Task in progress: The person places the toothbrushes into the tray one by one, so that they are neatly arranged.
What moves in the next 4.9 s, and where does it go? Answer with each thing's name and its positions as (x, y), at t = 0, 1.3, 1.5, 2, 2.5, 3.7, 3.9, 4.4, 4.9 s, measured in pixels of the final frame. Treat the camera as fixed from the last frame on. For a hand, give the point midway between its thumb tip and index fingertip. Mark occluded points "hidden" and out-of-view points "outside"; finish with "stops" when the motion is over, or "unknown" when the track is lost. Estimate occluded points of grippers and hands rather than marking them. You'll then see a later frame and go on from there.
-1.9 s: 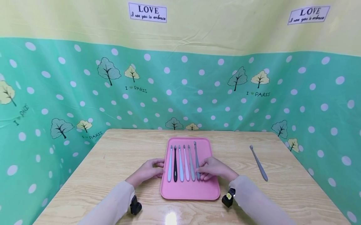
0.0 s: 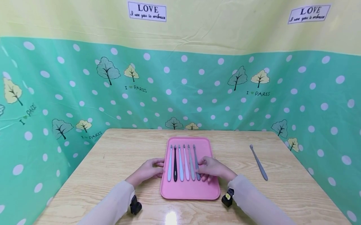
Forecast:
right hand: (196, 169) (204, 165) (211, 165) (228, 164) (248, 164) (262, 169) (262, 169) (260, 171) (256, 172)

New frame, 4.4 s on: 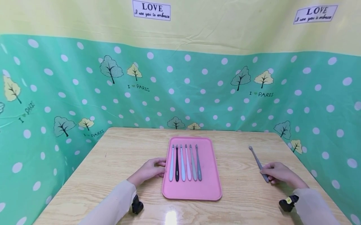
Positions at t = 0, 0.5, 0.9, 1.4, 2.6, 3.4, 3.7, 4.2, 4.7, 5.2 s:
gray toothbrush: (259, 164) (257, 163) (252, 163) (241, 161) (215, 160) (206, 161) stops
right hand: (262, 172) (259, 173) (254, 172) (242, 171) (214, 168) (205, 171) (205, 172) (205, 170) stops

